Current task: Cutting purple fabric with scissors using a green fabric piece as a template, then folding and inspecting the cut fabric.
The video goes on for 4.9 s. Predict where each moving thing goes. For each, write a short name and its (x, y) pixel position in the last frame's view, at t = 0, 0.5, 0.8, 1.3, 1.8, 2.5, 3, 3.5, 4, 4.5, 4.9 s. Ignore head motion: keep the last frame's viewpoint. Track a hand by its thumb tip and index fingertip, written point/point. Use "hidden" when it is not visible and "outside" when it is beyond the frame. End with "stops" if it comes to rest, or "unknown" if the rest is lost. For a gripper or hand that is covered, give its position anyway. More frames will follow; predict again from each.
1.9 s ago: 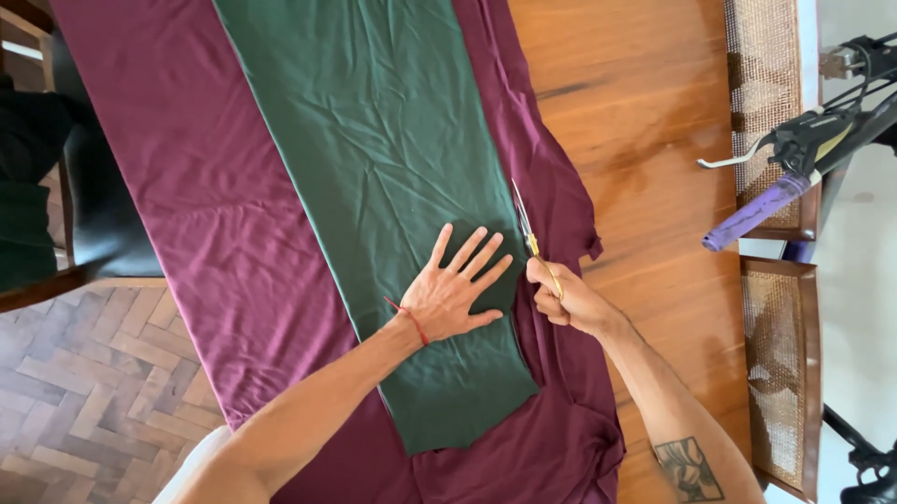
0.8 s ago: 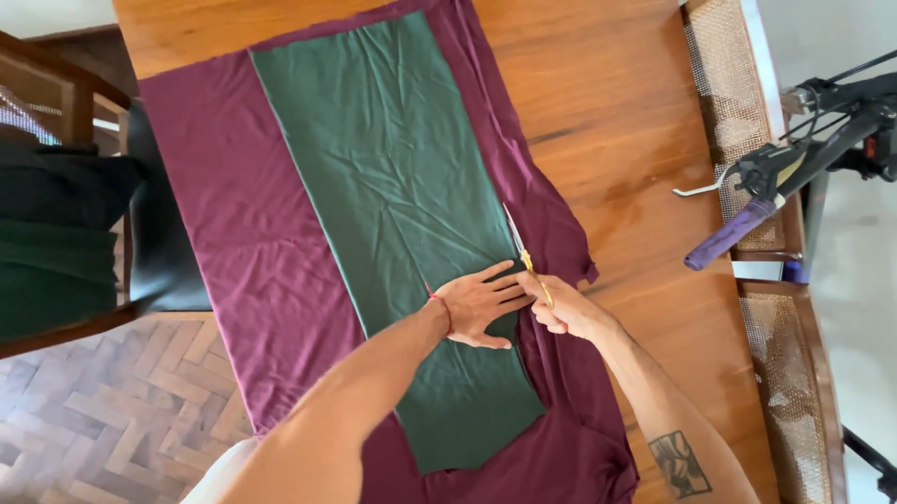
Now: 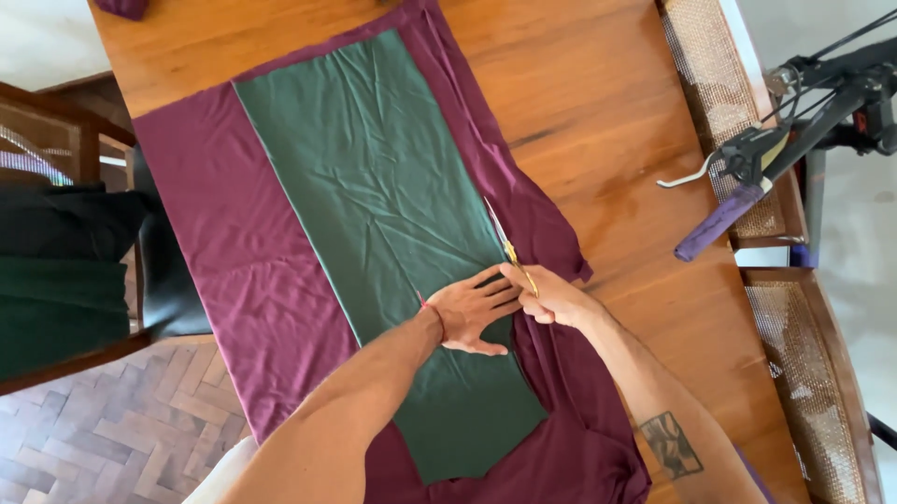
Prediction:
gold-handled scissors: (510, 252) (503, 238) (500, 232) (506, 234) (507, 236) (496, 222) (493, 212) (485, 197) (476, 181) (469, 167) (460, 151)
right hand: (501, 263)/(515, 285) (498, 252)/(511, 273) (494, 244)/(503, 267) (505, 247)/(513, 272) (507, 251)/(502, 273) (490, 238)/(486, 253) (489, 224)/(486, 245) (481, 209)/(493, 231) (469, 192)/(488, 216) (468, 176)/(486, 201) (457, 158)/(476, 186)

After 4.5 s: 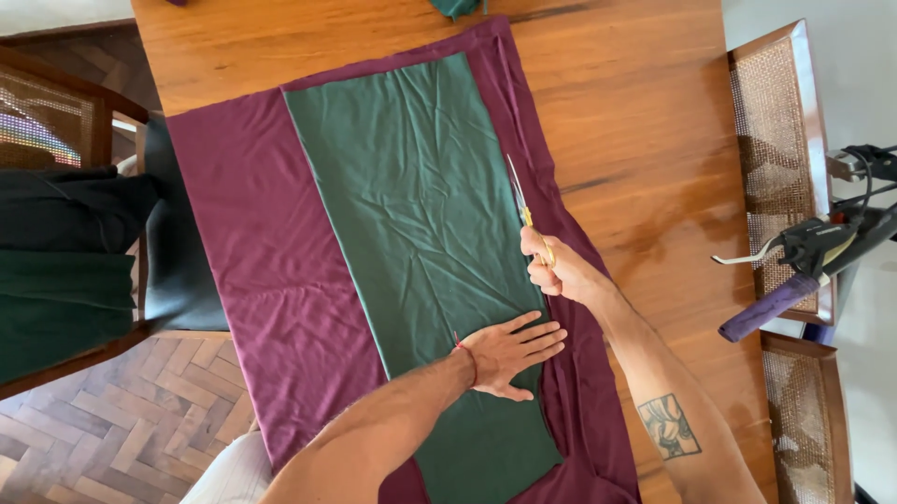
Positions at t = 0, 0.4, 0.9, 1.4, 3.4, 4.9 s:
gold-handled scissors: (526, 216) (522, 201) (517, 186) (513, 171) (486, 106) (539, 75)
left hand: (530, 397)/(564, 345) (530, 395)/(564, 343) (530, 396)/(564, 344) (531, 399)/(564, 344) (532, 375)/(562, 348) (529, 377)/(563, 348)
right hand: (524, 226)/(538, 252) (518, 209)/(532, 238) (509, 197)/(526, 224) (504, 186)/(511, 213) (478, 116)/(499, 147) (536, 93)/(526, 131)

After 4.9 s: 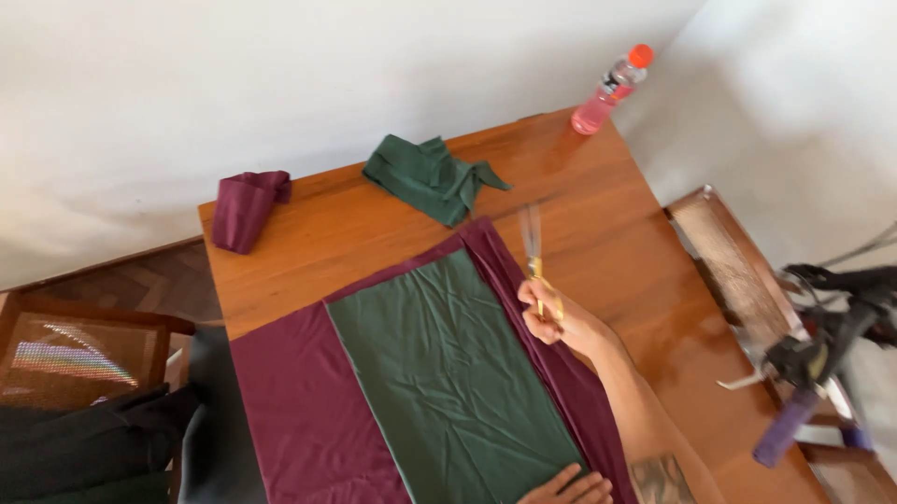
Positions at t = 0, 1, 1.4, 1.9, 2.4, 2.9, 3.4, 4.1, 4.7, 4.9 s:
gold-handled scissors: (534, 266) outside outside outside outside outside outside outside hidden hidden
purple fabric offcut: (582, 392) (602, 424) (681, 484) outside outside outside outside outside outside hidden
left hand: outside/(616, 499) (559, 408)/(563, 408) (689, 450)/(688, 446) outside outside outside outside outside unknown
right hand: (535, 280)/(533, 305) outside outside outside outside outside outside outside unknown

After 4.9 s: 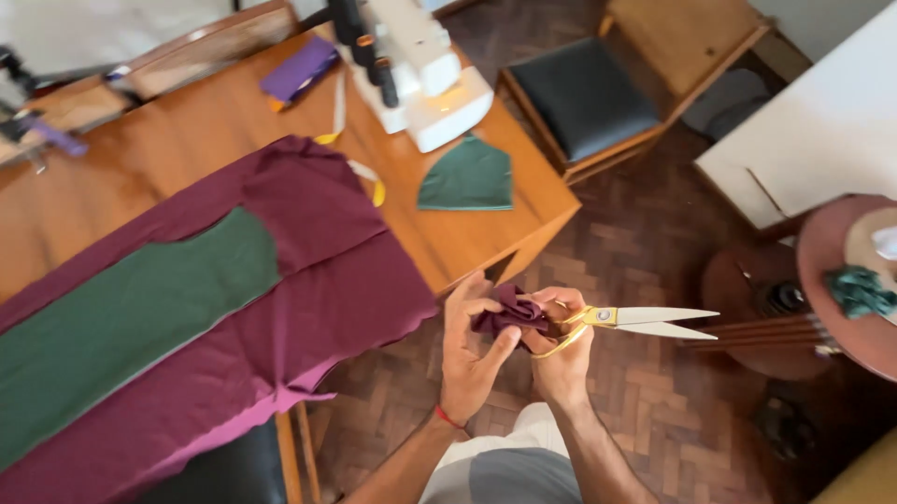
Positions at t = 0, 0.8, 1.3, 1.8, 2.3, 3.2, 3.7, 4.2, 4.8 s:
gold-handled scissors: (600, 318) outside outside (809, 278) (533, 284) (363, 253) (251, 290) (42, 462) (15, 487)
purple fabric offcut: (514, 314) (848, 311) outside outside hidden hidden hidden hidden hidden
left hand: (511, 328)/(500, 309) outside outside (764, 302)/(753, 255) (496, 393)/(460, 362) (207, 422)/(186, 413) (77, 456)/(67, 457) outside (5, 461)/outside
right hand: (514, 318)/(540, 302) outside outside (791, 280)/(787, 291) (533, 312)/(529, 312) (355, 272)/(374, 271) (251, 307)/(273, 335) (35, 476)/(70, 487) outside

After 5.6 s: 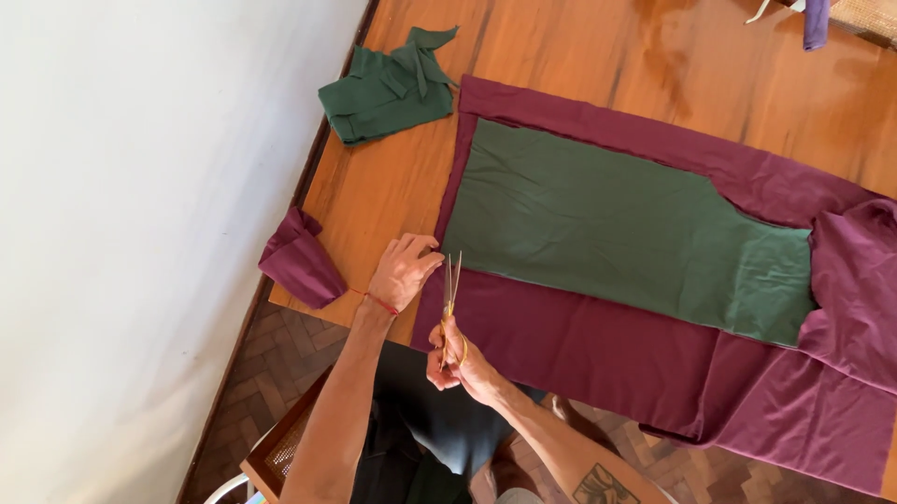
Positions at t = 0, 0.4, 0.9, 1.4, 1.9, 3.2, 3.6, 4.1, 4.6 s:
gold-handled scissors: (450, 309) (442, 308) (440, 302) (442, 289) (442, 285) (447, 262) (449, 258) (450, 248) (451, 238)
right hand: (454, 316)/(434, 342) (442, 315)/(427, 340) (436, 311)/(426, 334) (435, 297)/(426, 319) (433, 292)/(428, 313) (435, 265)/(434, 291) (437, 260)/(436, 286) (442, 249)/(442, 280) (445, 238)/(444, 270)

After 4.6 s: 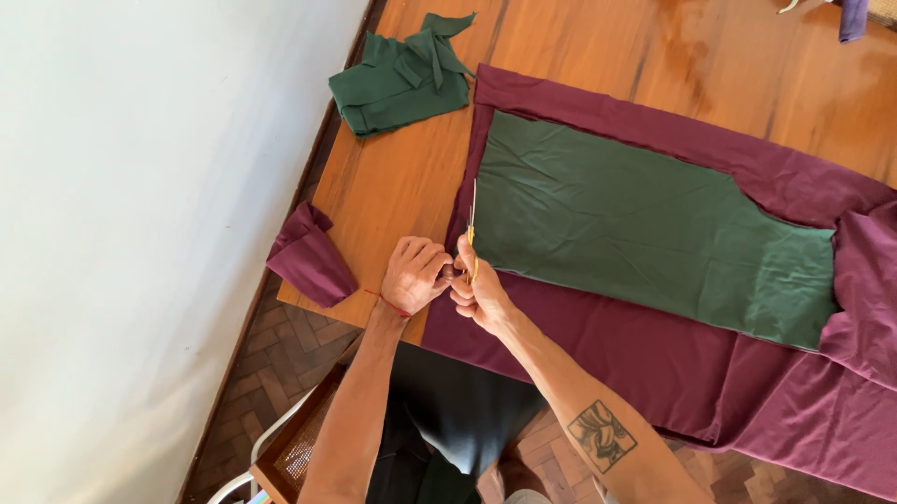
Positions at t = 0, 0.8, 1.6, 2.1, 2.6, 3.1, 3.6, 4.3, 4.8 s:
gold-handled scissors: (469, 235) (470, 249) (470, 238) (470, 227) (475, 215) (479, 202) (482, 184) (489, 162) (489, 150)
thin purple fabric strip: (455, 235) (434, 207) (460, 200) (461, 208) stops
left hand: (443, 262)/(446, 264) (406, 219)/(406, 216) (452, 207)/(449, 203) (449, 216)/(450, 216) (447, 218)/(447, 217) (448, 220)/(447, 218) (447, 222)/(446, 219) (444, 227)/(443, 225) (442, 228)/(440, 224)
right hand: (463, 235)/(461, 268) (470, 243)/(461, 277) (465, 240)/(458, 271) (456, 229)/(452, 255) (466, 216)/(461, 246) (468, 203)/(463, 230) (477, 182)/(472, 217) (480, 160)/(476, 194) (476, 147)/(479, 179)

